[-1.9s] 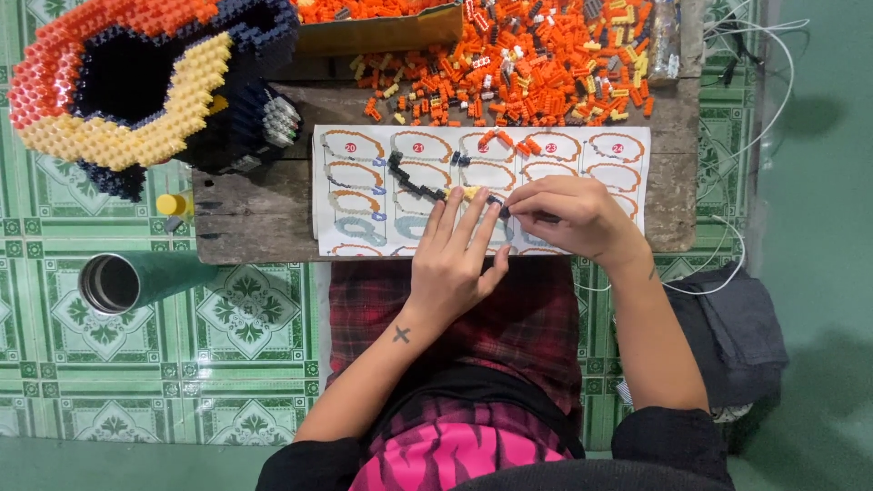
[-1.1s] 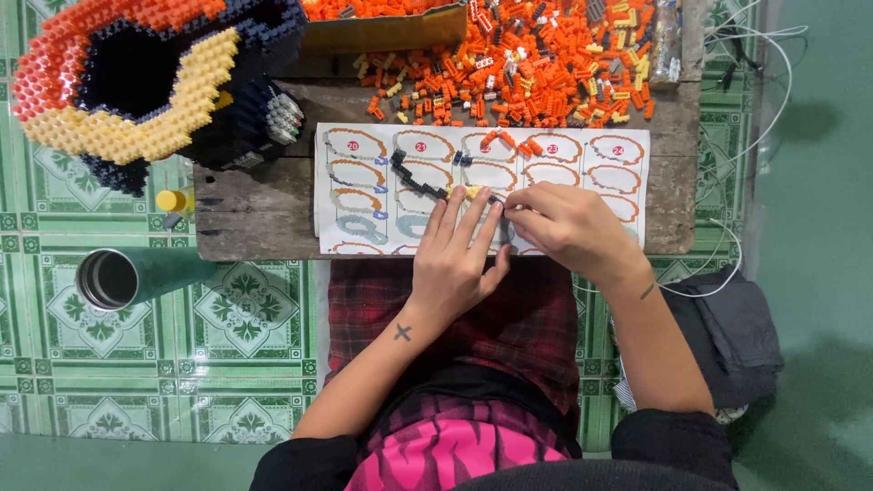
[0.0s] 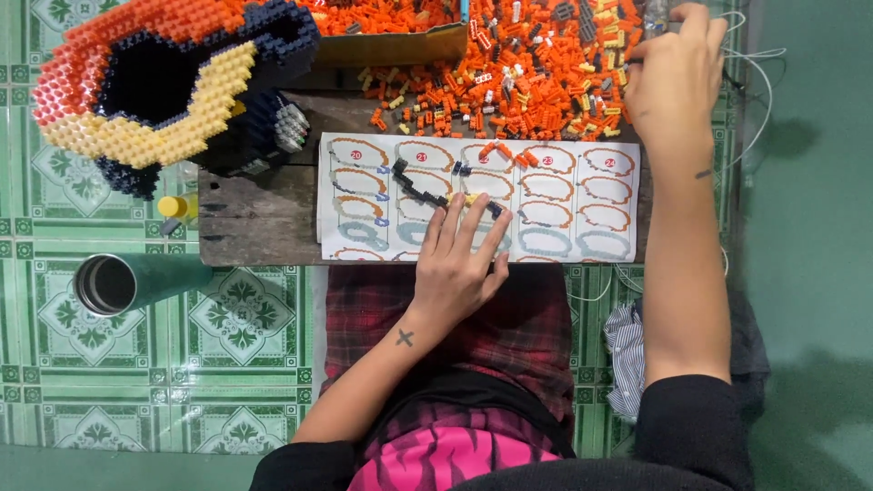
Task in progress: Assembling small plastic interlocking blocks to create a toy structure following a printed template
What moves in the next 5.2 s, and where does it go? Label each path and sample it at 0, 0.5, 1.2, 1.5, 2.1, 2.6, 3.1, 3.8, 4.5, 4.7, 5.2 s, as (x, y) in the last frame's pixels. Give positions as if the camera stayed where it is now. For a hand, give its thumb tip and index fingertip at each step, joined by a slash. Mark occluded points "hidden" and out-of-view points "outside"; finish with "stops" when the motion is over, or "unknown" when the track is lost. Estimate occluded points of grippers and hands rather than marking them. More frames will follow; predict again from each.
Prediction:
small dark blue block: hidden hidden hidden (619, 41) (536, 184) (525, 203) (509, 209) stops
right hand: (634, 63)/(633, 53) (623, 63)/(631, 56) (631, 59)/(636, 53) (632, 45)/(630, 42) (540, 192)/(533, 185) (530, 208)/(526, 206) (509, 219)/(511, 218) stops

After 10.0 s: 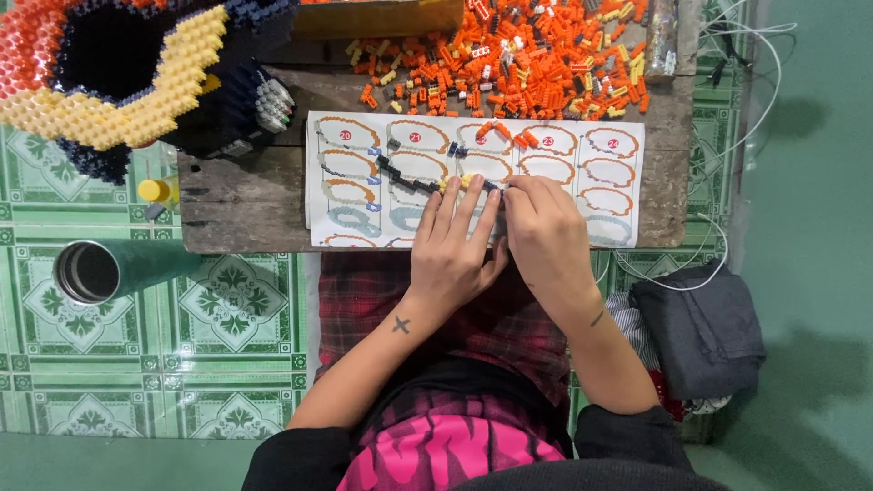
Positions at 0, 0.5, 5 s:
black and yellow block strip: (441, 185) (442, 186) (472, 185)
left hand: (504, 237)/(498, 191) (503, 237)/(499, 191) (471, 171)/(474, 160)
right hand: (507, 194)/(508, 192) (508, 193)/(508, 192) outside

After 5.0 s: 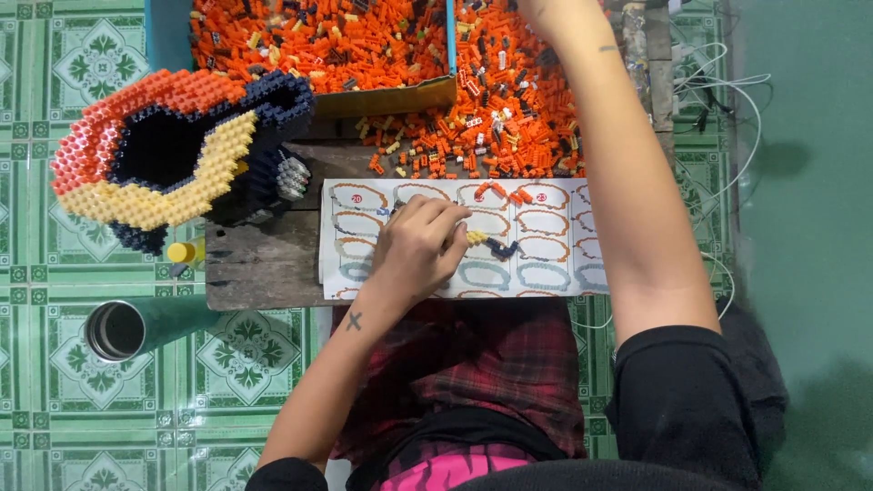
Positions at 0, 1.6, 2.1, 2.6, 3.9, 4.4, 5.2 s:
left hand: (464, 225)/(466, 216) (469, 223)/(476, 206) (536, 155)/(548, 104) (464, 129)/(475, 117) (455, 139)/(458, 129) (482, 133)/(473, 131) (477, 137)/(473, 134)

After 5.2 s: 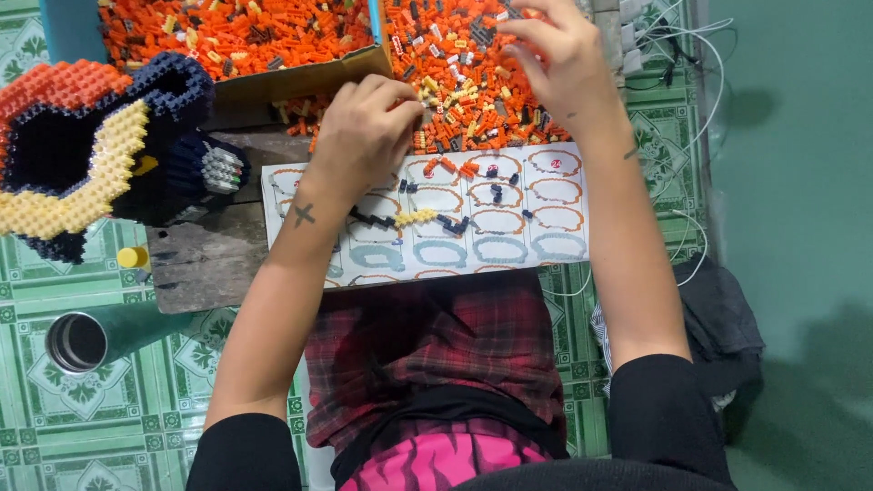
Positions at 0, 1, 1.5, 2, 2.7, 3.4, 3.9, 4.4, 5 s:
gray cross-shaped block piece: (486, 31) (486, 31) (486, 31) (486, 31) hidden hidden hidden (447, 52) (407, 72)
left hand: (421, 115)/(417, 111) (432, 120)/(433, 97) (428, 123)/(429, 103) (427, 123)/(434, 97) (444, 122)/(453, 77) (448, 80)/(458, 61) (455, 96)/(456, 75) (457, 107)/(462, 79) (424, 169)/(428, 140)
right hand: (505, 47)/(500, 22) (486, 79)/(482, 64) (479, 72)/(472, 69) (494, 64)/(488, 62) (549, 21)/outside (536, 47)/(536, 29) (530, 52)/(526, 32) (524, 53)/(517, 31) (520, 63)/(503, 49)

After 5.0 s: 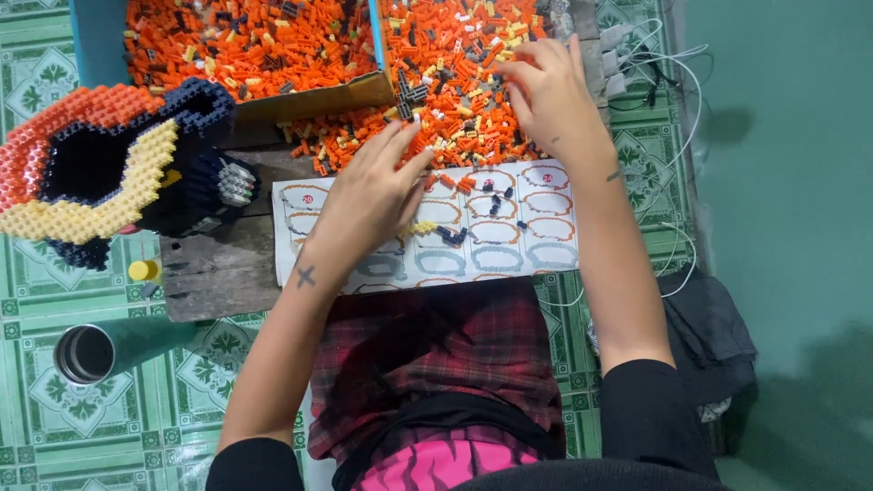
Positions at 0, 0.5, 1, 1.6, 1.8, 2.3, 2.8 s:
black and yellow block strip: (415, 229) (415, 229) (389, 254) (383, 260) stops
small dark blue block: (462, 232) (462, 232) (447, 245) (440, 246) (440, 246) hidden hidden
left hand: (425, 181)/(429, 154) (375, 250)/(380, 224) (377, 287)/(379, 264) (342, 294)/(351, 285) (311, 287)/(319, 279) (309, 299)/(318, 294) (343, 278)/(340, 254)
right hand: (512, 85)/(497, 72) (505, 78)/(500, 70) (506, 62)/(503, 63) (503, 87)/(499, 91) (485, 194)/(474, 196) (444, 258)/(430, 245) (445, 254)/(435, 249)

